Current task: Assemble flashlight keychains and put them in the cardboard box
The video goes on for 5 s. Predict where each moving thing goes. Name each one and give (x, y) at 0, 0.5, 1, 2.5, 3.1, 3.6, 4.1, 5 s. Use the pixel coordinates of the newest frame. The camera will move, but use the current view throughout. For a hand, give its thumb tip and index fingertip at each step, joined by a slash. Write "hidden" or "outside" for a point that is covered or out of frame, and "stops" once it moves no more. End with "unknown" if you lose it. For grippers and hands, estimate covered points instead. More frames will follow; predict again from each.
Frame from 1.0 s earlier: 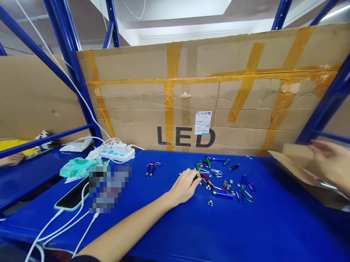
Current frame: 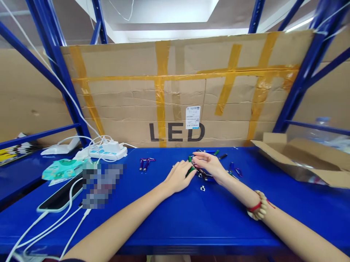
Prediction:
green flashlight body: (190, 171) (191, 171) (194, 167) (196, 169) (196, 175) (194, 175) (194, 174) (195, 178)
left hand: (198, 172)/(196, 173) (197, 171)/(197, 171) (196, 169)/(199, 168) (196, 171)/(199, 170) (198, 177)/(200, 178) (196, 176)/(199, 176) (196, 176)/(199, 176) (201, 183)/(201, 180)
right hand: (195, 159)/(195, 154) (193, 164)/(193, 158) (197, 166)/(194, 161) (197, 169)/(202, 171) (198, 177)/(200, 175) (198, 174)/(199, 176) (196, 175)/(200, 176) (203, 168)/(205, 168)

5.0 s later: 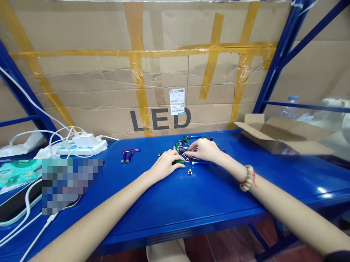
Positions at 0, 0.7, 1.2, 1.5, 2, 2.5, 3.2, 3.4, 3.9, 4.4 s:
red flashlight body: hidden (181, 147) (173, 146) (172, 150) (171, 150) (174, 151) (177, 150) (171, 144) (153, 146) (158, 144)
red carabiner clip: hidden hidden hidden hidden hidden (179, 153) (179, 143) (181, 140) (165, 169) (172, 162)
left hand: (185, 166)/(185, 163) (178, 153)/(179, 137) (174, 149)/(178, 142) (177, 149)/(177, 150) (173, 147)/(171, 155) (175, 149)/(173, 157) (178, 150)/(181, 155) (170, 145)/(174, 147) (155, 142)/(157, 144) (163, 141)/(165, 142)
right hand: (187, 151)/(189, 151) (180, 148)/(175, 145) (181, 144)/(177, 144) (180, 144)/(179, 149) (177, 155)/(171, 151) (177, 155)/(182, 161) (182, 144)/(178, 145) (181, 143)/(179, 144) (167, 167)/(162, 168) (174, 160)/(172, 158)

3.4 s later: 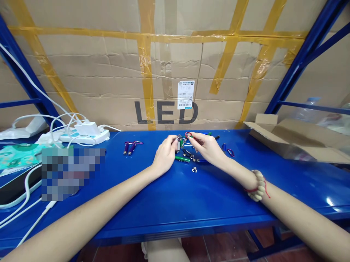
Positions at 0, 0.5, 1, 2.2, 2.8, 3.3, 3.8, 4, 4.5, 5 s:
red flashlight body: (177, 139) (157, 140) (162, 138) (178, 146) (175, 146) (177, 152) (178, 153) (178, 154) (176, 149) (173, 144)
red carabiner clip: (188, 135) (169, 165) (177, 158) (181, 162) stops
left hand: (176, 140)/(179, 142) (159, 136)/(162, 138) (168, 136)/(170, 136) (182, 147)/(186, 145) (179, 152)/(184, 151) (185, 154)/(185, 149) (184, 156)/(185, 153) (184, 157)/(186, 153) (185, 158)/(186, 155) (178, 145)/(178, 143)
right hand: (188, 138)/(185, 140) (172, 163)/(165, 164) (178, 156)/(176, 154) (189, 137)/(187, 138) (190, 142)/(190, 144) (190, 154)/(186, 154) (191, 151)/(188, 151) (191, 153)/(188, 154) (190, 153)/(188, 154) (186, 159)/(187, 157)

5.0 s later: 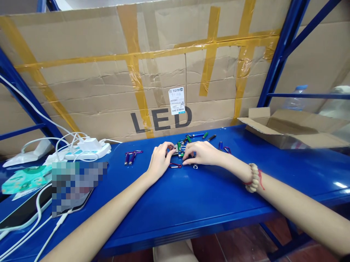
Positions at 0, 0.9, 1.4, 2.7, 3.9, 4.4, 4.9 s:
silver button battery: (184, 162) (180, 145) (177, 150) hidden hidden hidden hidden
right hand: (184, 163)/(184, 161) (181, 145)/(181, 146) (179, 151)/(177, 152) (187, 165)/(187, 164) (182, 150)/(181, 149) (191, 163)/(192, 162) (185, 166)/(187, 165)

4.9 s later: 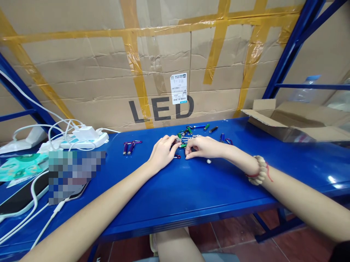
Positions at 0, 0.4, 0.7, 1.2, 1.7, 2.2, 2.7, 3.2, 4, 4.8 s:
silver end cap with ring: hidden hidden hidden hidden (182, 135) (183, 141) (182, 142) (182, 142) (181, 144) (182, 146)
right hand: (186, 157)/(188, 155) (183, 139)/(181, 140) (183, 141)/(180, 140) (186, 149)/(185, 149) (185, 132)/(183, 133) (182, 141)/(184, 141) (181, 145)/(183, 146) (184, 143)/(184, 141) (180, 145)/(184, 145) (181, 150)/(187, 149)

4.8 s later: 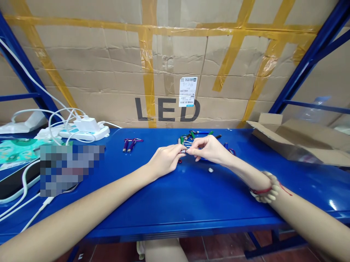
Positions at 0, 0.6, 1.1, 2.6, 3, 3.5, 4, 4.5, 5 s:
red flashlight body: (182, 151) (183, 149) (179, 144) (178, 146) (180, 151) (184, 154) (182, 152) (171, 142) (169, 143)
silver end cap with ring: (186, 151) (187, 147) (184, 145) (187, 145) (190, 150) (189, 155) (188, 151) (178, 137) (170, 136)
left hand: (183, 153)/(186, 152) (184, 150)/(189, 146) (183, 144)/(186, 147) (184, 147)/(187, 147) (188, 150)/(190, 152) (187, 155)/(186, 158) (189, 153)/(190, 154) (181, 140)/(180, 142) (179, 139)/(174, 147)
right hand: (185, 155)/(190, 155) (185, 148)/(189, 153) (189, 142)/(188, 145) (191, 146)/(192, 143) (194, 148)/(196, 147) (193, 153)/(195, 163) (190, 151)/(194, 162) (186, 152)/(186, 154) (186, 159)/(186, 160)

